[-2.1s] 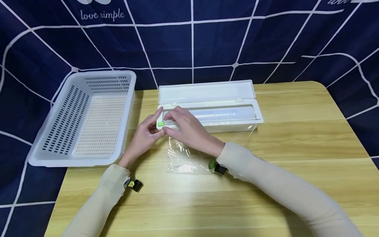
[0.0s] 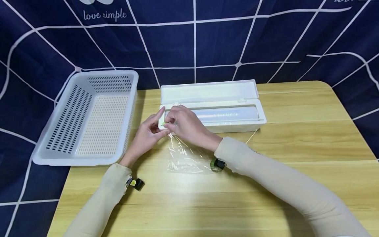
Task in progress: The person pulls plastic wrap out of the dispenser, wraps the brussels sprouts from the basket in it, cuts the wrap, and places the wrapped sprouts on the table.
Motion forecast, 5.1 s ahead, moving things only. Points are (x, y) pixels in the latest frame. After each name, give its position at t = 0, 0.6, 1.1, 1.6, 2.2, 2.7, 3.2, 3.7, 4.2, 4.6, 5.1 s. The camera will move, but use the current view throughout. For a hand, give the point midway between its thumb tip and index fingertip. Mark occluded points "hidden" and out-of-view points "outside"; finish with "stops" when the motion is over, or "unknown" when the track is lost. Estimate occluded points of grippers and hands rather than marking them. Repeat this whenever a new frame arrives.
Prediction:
green slide cutter: (164, 124) (166, 124) (172, 124) (179, 124) (185, 123) (193, 123) (201, 122) (206, 122) (213, 122) (221, 121) (229, 121)
right hand: (170, 126) (172, 126) (178, 126) (184, 126) (191, 126) (199, 126) (207, 125) (213, 124) (220, 124) (228, 123) (237, 123)

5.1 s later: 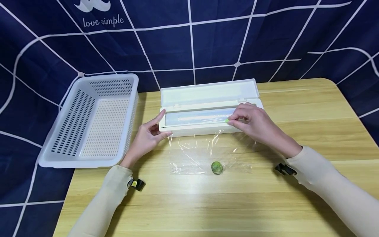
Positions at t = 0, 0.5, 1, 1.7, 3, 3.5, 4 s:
green slide cutter: (227, 121) (236, 121) (238, 120) (240, 121) (258, 119) (262, 119) (263, 119)
right hand: (236, 123) (244, 123) (247, 123) (249, 123) (268, 121) (273, 121) (272, 120)

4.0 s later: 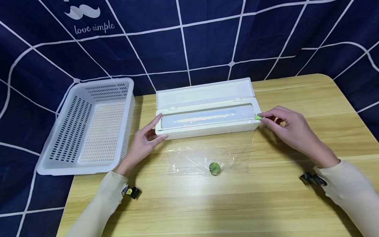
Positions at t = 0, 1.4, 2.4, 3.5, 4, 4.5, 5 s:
left hand: (169, 126) (185, 156) (205, 169) (218, 170) (218, 170) (219, 168) (220, 171)
right hand: (268, 119) (253, 146) (225, 169) (220, 169) stops

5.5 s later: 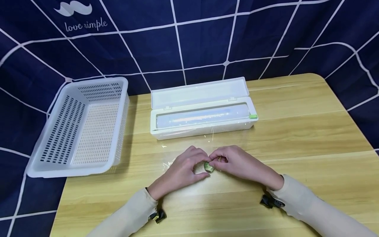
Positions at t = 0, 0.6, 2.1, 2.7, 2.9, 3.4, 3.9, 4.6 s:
left hand: (217, 171) (216, 169) (215, 164) (213, 164) (213, 165) (214, 166) (215, 163) (215, 161)

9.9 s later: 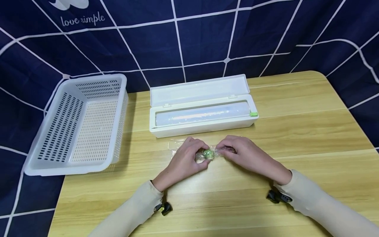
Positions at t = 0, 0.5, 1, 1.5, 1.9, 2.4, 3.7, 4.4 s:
brussels sprout: (208, 155) (208, 154) (208, 153) (208, 152) (208, 149) (207, 149) (212, 138) (219, 129)
sheet of clear plastic wrap: (210, 151) (211, 150) (211, 149) (209, 149) (208, 149) (204, 149) (198, 137) (201, 130)
left hand: (215, 158) (214, 157) (214, 157) (214, 154) (213, 152) (213, 150) (194, 137) (184, 138)
right hand: (224, 151) (232, 146) (239, 138) (238, 137) (222, 150) (214, 151) (218, 141) (228, 131)

